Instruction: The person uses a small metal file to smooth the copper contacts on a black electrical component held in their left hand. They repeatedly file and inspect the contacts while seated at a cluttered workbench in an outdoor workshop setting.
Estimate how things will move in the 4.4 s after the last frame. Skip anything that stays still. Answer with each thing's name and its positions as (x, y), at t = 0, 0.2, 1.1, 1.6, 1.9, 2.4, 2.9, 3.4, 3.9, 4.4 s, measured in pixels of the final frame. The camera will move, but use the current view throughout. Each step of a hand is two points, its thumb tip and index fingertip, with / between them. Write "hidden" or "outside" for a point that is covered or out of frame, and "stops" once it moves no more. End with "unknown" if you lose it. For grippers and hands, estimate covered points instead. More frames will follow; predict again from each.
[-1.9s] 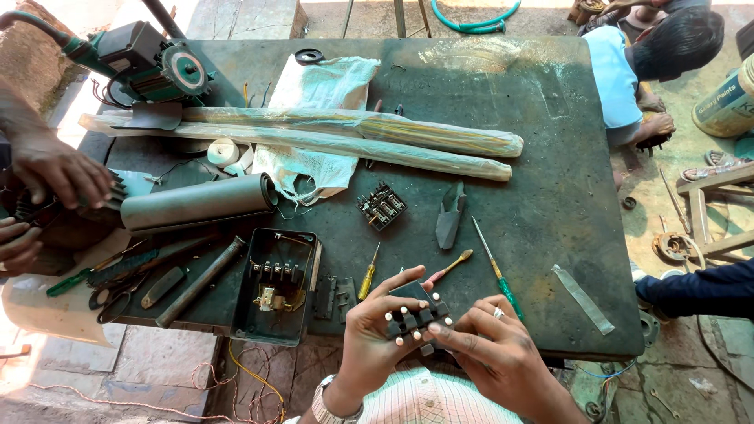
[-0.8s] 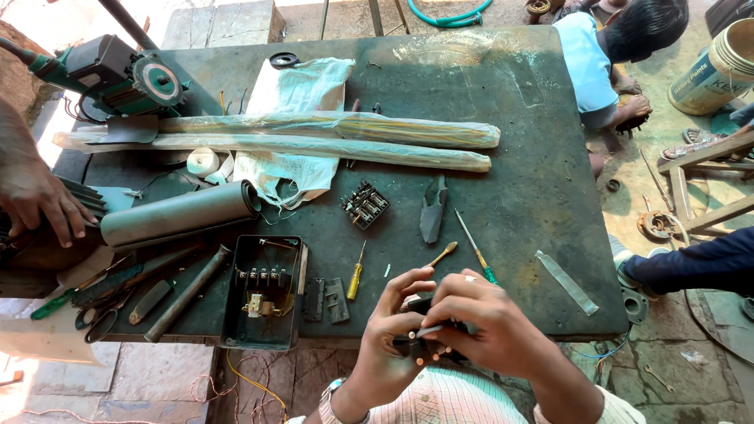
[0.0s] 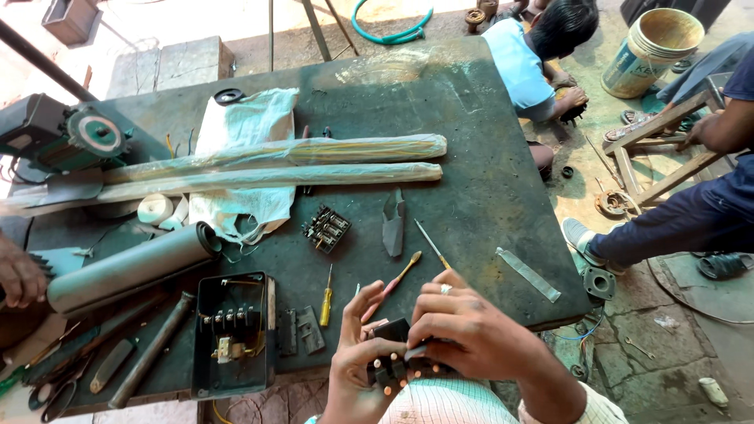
black contact block with round copper contacts: (394, 357) (399, 357) (411, 351) (406, 354) (409, 353) (408, 359) (413, 349) (412, 353) (409, 359) hidden
small flat grey abrasive file: (417, 351) (421, 355) (431, 342) (419, 353) (424, 347) (415, 355) (434, 344) (429, 348) (408, 351) hidden
left hand: (422, 366)/(414, 349) (431, 372)/(419, 351) (440, 362)/(430, 344) (436, 360)/(431, 345) (438, 360)/(433, 340) (441, 361)/(434, 343) (438, 359)/(430, 344) (433, 359)/(426, 348) (430, 358)/(425, 336) (396, 333)/(391, 324)
right hand: (405, 360)/(409, 347) (412, 365)/(413, 354) (421, 354)/(423, 344) (423, 357)/(423, 345) (425, 353)/(425, 340) (425, 358)/(427, 344) (427, 359)/(428, 344) (424, 359)/(426, 345) (414, 356)/(416, 342) (412, 340)/(407, 333)

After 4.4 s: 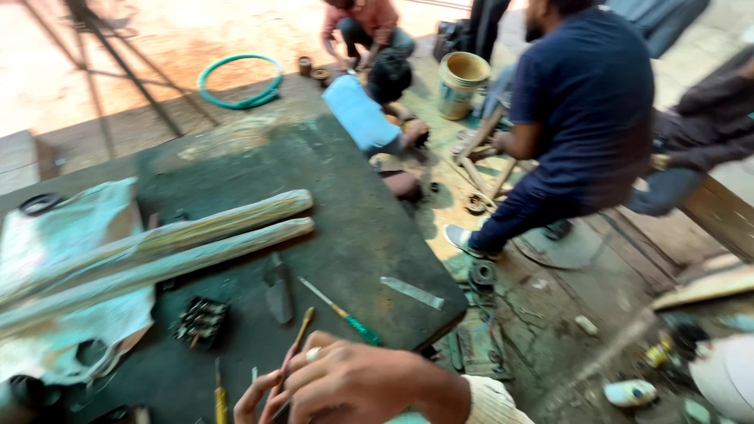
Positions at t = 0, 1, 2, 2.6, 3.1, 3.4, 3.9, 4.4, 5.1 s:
black contact block with round copper contacts: hidden hidden outside outside outside (323, 399) (283, 391) (282, 384) (291, 403)
left hand: (314, 410)/(306, 402) (305, 414)/(272, 378) outside outside/(342, 419) outside/(312, 411) outside/(309, 399) (294, 414)/(278, 385) (293, 405)/(277, 382) (303, 416)/(284, 389)
right hand: (317, 423)/(310, 417) outside outside outside (364, 350)/(362, 347) (340, 393)/(332, 368) (336, 390)/(342, 381) outside (330, 416)/(327, 407)

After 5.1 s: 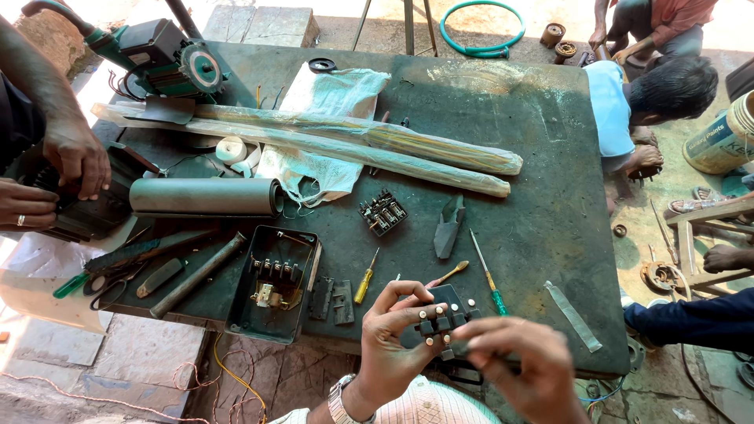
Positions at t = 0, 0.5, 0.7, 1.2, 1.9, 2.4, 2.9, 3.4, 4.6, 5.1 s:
black contact block with round copper contacts: (444, 320) (450, 334) (447, 334) hidden hidden hidden hidden hidden (428, 354) (432, 343)
small flat grey abrasive file: hidden (469, 332) (461, 331) hidden hidden hidden hidden hidden (467, 381) (466, 371)
left hand: (447, 337)/(446, 306) (454, 357)/(460, 337) (450, 357)/(457, 336) (452, 365)/(447, 334) (424, 341)/(425, 308) (427, 343)/(435, 310) (434, 347)/(432, 300) (434, 358)/(424, 301) (437, 378)/(441, 346) (432, 374)/(434, 331)
right hand: (471, 353)/(476, 344) (454, 345)/(463, 331) (460, 343)/(469, 332) (460, 360)/(472, 347) (466, 373)/(472, 366) (467, 388)/(471, 382) (461, 387)/(462, 387) (452, 381)/(457, 376) (464, 389)/(469, 378) (464, 382)/(471, 369)

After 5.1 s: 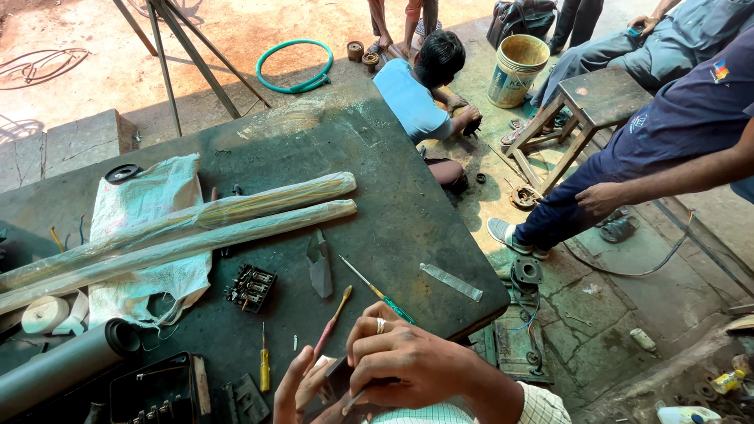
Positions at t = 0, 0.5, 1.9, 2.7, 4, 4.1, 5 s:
black contact block with round copper contacts: (341, 382) (346, 385) (356, 388) (366, 387) (357, 386) (355, 388) (360, 396)
small flat grey abrasive file: (353, 402) (357, 401) (365, 402) (390, 351) hidden hidden hidden
left hand: (356, 410)/(334, 371) (360, 407)/(334, 367) (375, 410)/(373, 400) (368, 403)/(360, 385) (376, 415)/(372, 398) (379, 418)/(374, 401) (382, 414)/(377, 406)
right hand: (356, 413)/(357, 397) (362, 410)/(363, 395) (363, 410)/(363, 393) (390, 357)/(382, 345) (366, 415)/(374, 397) (366, 416)/(376, 397) outside/(367, 407)

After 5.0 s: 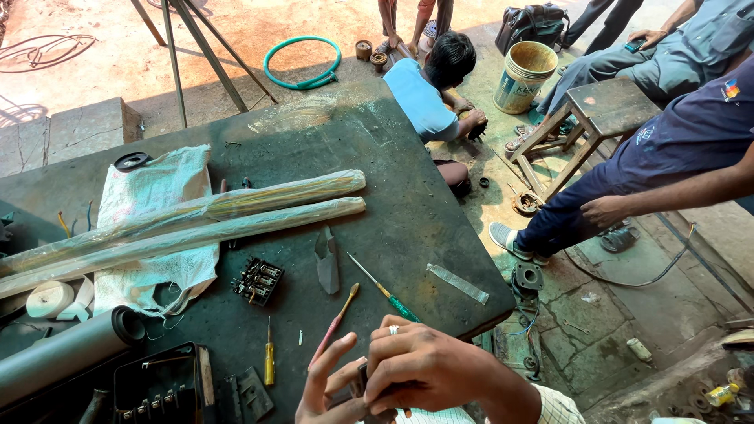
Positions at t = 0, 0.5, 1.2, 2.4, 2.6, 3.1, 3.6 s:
left hand: (385, 408)/(380, 399) (380, 417)/(380, 400) (377, 420)/(376, 407) (374, 407)/(362, 374) (374, 416)/(366, 392) (383, 415)/(381, 405) (373, 412)/(366, 390)

